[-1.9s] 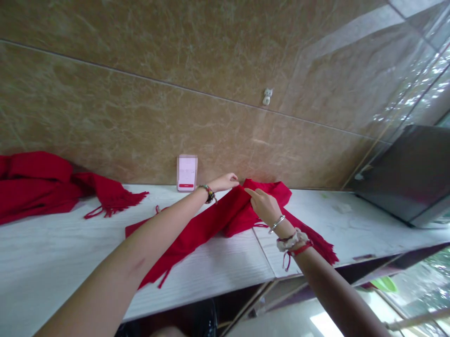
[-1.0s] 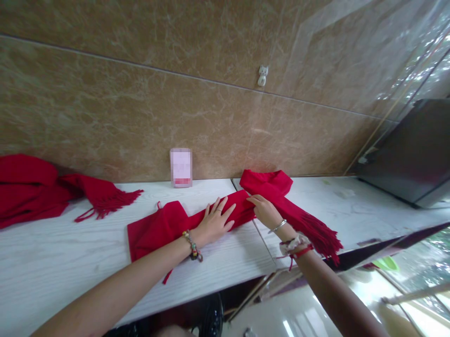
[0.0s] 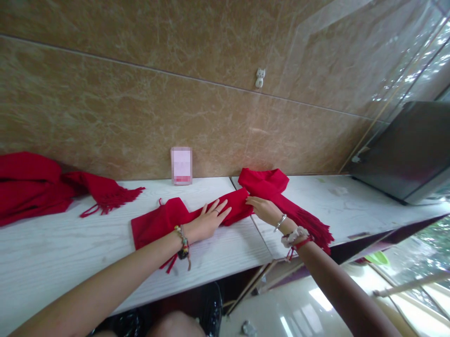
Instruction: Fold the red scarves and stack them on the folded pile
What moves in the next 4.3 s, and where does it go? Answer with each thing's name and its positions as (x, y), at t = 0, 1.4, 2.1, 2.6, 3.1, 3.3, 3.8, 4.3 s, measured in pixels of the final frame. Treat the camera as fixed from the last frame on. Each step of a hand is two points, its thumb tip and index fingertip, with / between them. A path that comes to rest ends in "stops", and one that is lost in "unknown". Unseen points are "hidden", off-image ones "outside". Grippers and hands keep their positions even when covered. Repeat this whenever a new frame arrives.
left hand: (207, 224)/(230, 210) (222, 245)/(231, 218) (220, 228)/(223, 212) (169, 210)/(174, 198) (156, 211)/(161, 203) (155, 211)/(159, 204) (149, 211)/(154, 204) (115, 201)/(122, 194)
right hand: (255, 207)/(243, 205) (236, 202)/(231, 196) (230, 201)/(224, 194) (185, 207)/(181, 199) (183, 213)/(181, 207) (184, 214)/(183, 208) (193, 212)/(199, 213) (197, 207)/(203, 210)

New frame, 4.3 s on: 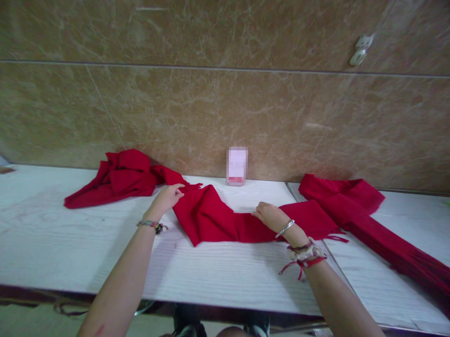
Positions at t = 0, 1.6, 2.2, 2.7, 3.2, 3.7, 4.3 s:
red fringed scarf: (246, 227) (234, 224) (232, 225) (229, 224) stops
left hand: (182, 193)/(186, 187) (129, 201)/(121, 179) (141, 217)/(150, 217) (137, 227)/(147, 229) (206, 217)/(209, 204) (214, 234)/(219, 212) (214, 235)/(218, 210)
right hand: (251, 213)/(256, 216) (257, 211)/(258, 212) (234, 237)/(225, 223) (242, 228)/(224, 228) (231, 232)/(222, 221) (224, 237)/(220, 219) (229, 227)/(228, 210)

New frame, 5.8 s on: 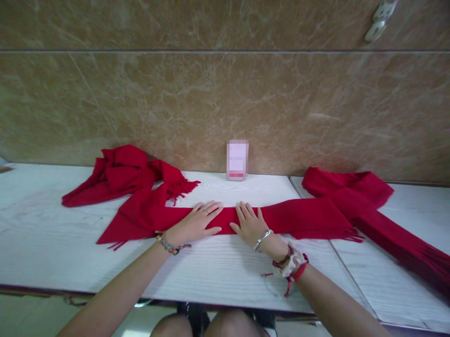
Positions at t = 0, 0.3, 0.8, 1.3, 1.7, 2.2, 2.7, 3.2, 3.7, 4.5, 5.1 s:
left hand: (220, 229)/(224, 209) (219, 231)/(224, 210) (219, 229)/(222, 208) (218, 227)/(219, 206) (218, 227)/(218, 205) (211, 223)/(209, 204) (210, 218)/(210, 205) (209, 217)/(210, 205) (190, 209)/(192, 196) unknown
right hand: (231, 223)/(236, 206) (247, 218)/(255, 203) (244, 222)/(252, 206) (229, 224)/(234, 206) (239, 218)/(244, 202) (241, 222)/(246, 206) (223, 230)/(223, 212) (224, 225)/(223, 207) (224, 228)/(222, 211) stops

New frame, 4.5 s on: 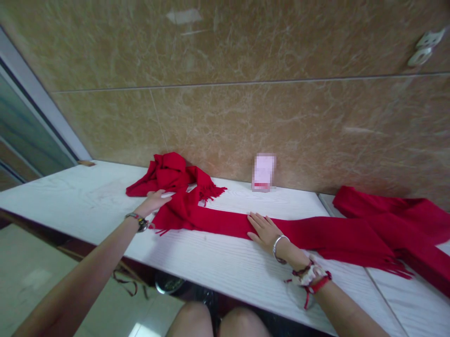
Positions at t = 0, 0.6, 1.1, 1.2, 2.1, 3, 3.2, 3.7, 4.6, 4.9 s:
red fringed scarf: (247, 226) (245, 226) (245, 225) (244, 226) (233, 224) (217, 221) (215, 222) (214, 222) (212, 218) (212, 218)
right hand: (247, 233)/(245, 217) (248, 233)/(247, 217) (249, 233)/(247, 217) (249, 233)/(247, 217) (244, 235)/(239, 223) (216, 227)/(206, 222) (217, 227)/(206, 222) (216, 227)/(206, 223) (212, 232)/(202, 226) (210, 232)/(203, 225)

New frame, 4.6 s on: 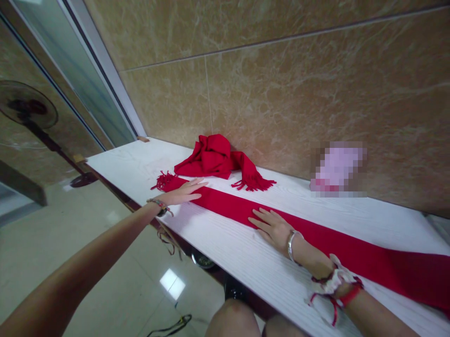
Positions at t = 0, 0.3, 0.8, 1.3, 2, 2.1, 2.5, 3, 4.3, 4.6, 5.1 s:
left hand: (197, 196)/(206, 185) (199, 195)/(202, 185) (181, 184)/(183, 177) (180, 184)/(183, 176) (179, 182)/(181, 177) (179, 182)/(181, 177) (215, 185)/(208, 177) (286, 221)/(279, 205) (247, 209)/(247, 199) (283, 224)/(286, 212) (284, 221)/(274, 216)
right hand: (259, 230)/(247, 221) (257, 229)/(247, 219) (257, 229)/(249, 219) (187, 190)/(196, 179) (282, 220)/(282, 207) (298, 226)/(297, 212) (349, 246)/(349, 230) (352, 256)/(348, 236) outside/(440, 252) (334, 259)/(324, 237) (287, 242)/(280, 237)

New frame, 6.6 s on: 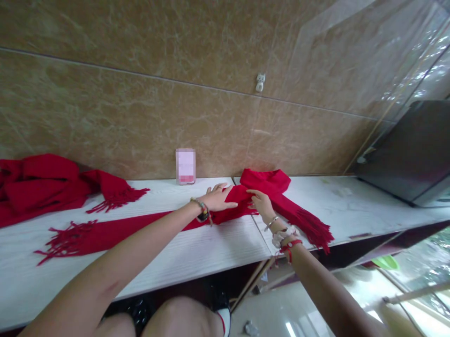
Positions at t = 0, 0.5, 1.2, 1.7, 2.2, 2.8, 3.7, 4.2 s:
left hand: (237, 205)/(233, 186) (204, 211)/(222, 196) (188, 210)/(211, 201) (198, 216)/(210, 205) (230, 212)/(228, 196) (219, 219)/(223, 200) (209, 217)/(221, 203) (220, 218)/(221, 199)

